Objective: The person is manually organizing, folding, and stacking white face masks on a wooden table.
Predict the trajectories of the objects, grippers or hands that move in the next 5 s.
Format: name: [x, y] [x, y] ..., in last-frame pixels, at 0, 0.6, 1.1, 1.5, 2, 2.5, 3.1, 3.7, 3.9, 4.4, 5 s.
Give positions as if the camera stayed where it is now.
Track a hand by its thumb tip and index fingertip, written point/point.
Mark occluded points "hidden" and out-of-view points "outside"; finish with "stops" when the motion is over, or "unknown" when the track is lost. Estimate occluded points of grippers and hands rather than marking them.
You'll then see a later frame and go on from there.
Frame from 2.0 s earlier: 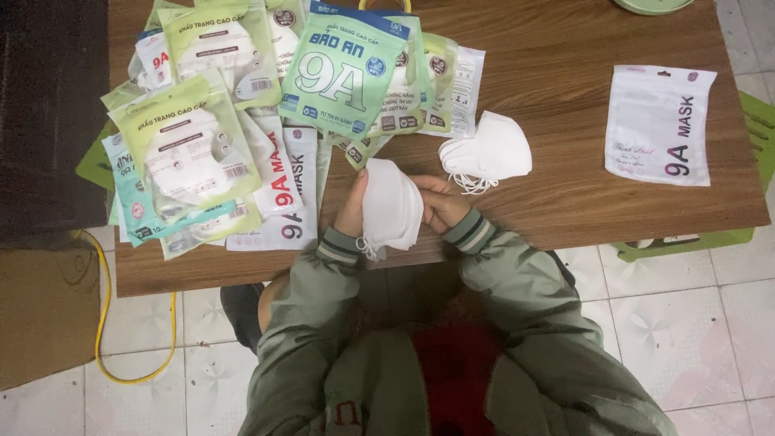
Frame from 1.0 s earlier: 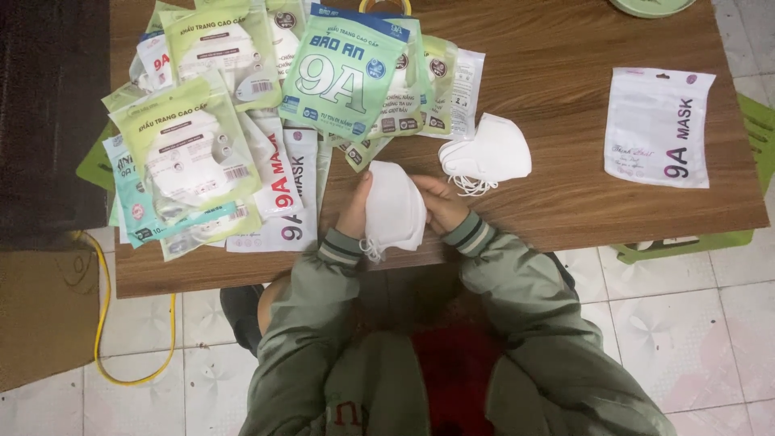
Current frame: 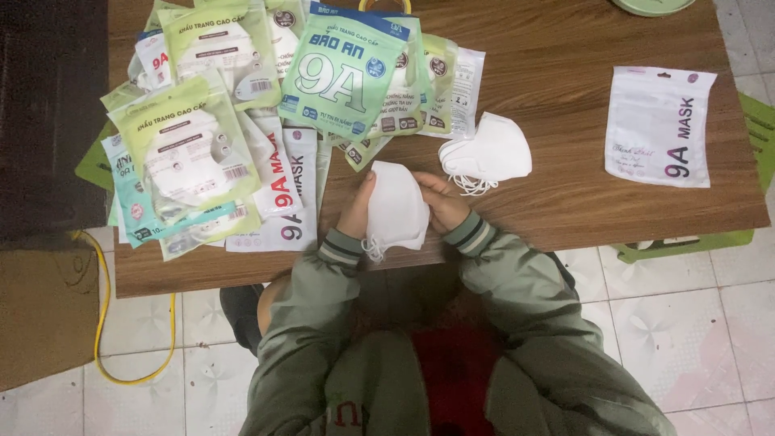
stack of white folded face masks: [396, 208] [396, 207] [396, 207] [397, 207] [397, 207] [398, 207] [398, 209] [398, 209] [398, 209] [397, 209] [397, 185]
left hand: [377, 172]/[393, 177] [372, 176]/[390, 179] [376, 176]/[392, 184] [376, 174]/[389, 183] [375, 174]/[387, 182] [377, 172]/[390, 180] [381, 171]/[394, 180] [382, 172]/[398, 183] [382, 173]/[396, 183] [383, 173]/[396, 183] [412, 245]/[407, 239]
right hand: [414, 185]/[404, 172] [417, 182]/[405, 170] [411, 189]/[402, 170] [422, 178]/[405, 171] [422, 178]/[407, 173] [422, 179]/[407, 172] [411, 190]/[404, 162] [404, 197]/[398, 169] [403, 198]/[398, 170] [402, 198]/[398, 167] [421, 179]/[436, 142]

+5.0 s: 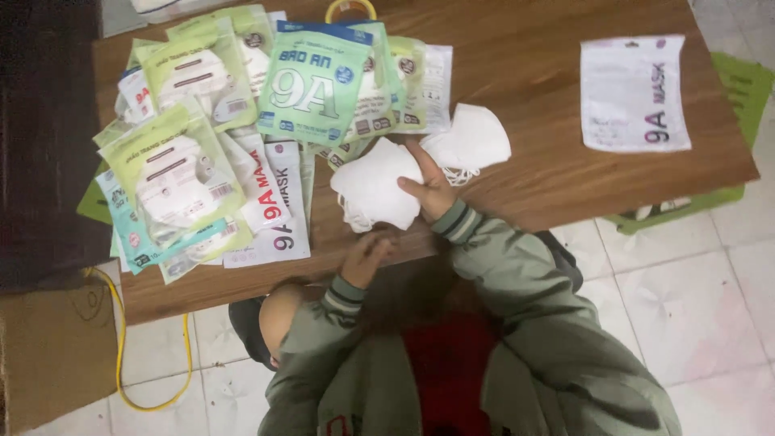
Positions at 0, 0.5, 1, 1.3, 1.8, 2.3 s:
stack of white folded face masks: [377, 187] [368, 207] [362, 213] [361, 213] [414, 194] [447, 176]
left hand: [398, 243]/[394, 239] [375, 202]/[372, 206] [355, 224]/[351, 217] [353, 224]/[346, 216] [392, 234]/[386, 223] [370, 235]/[373, 230]
right hand: [398, 178]/[410, 141] [390, 215]/[394, 181] [505, 169]/[505, 152] [428, 220]/[425, 193] [443, 188]/[446, 146] [469, 163]/[459, 123]

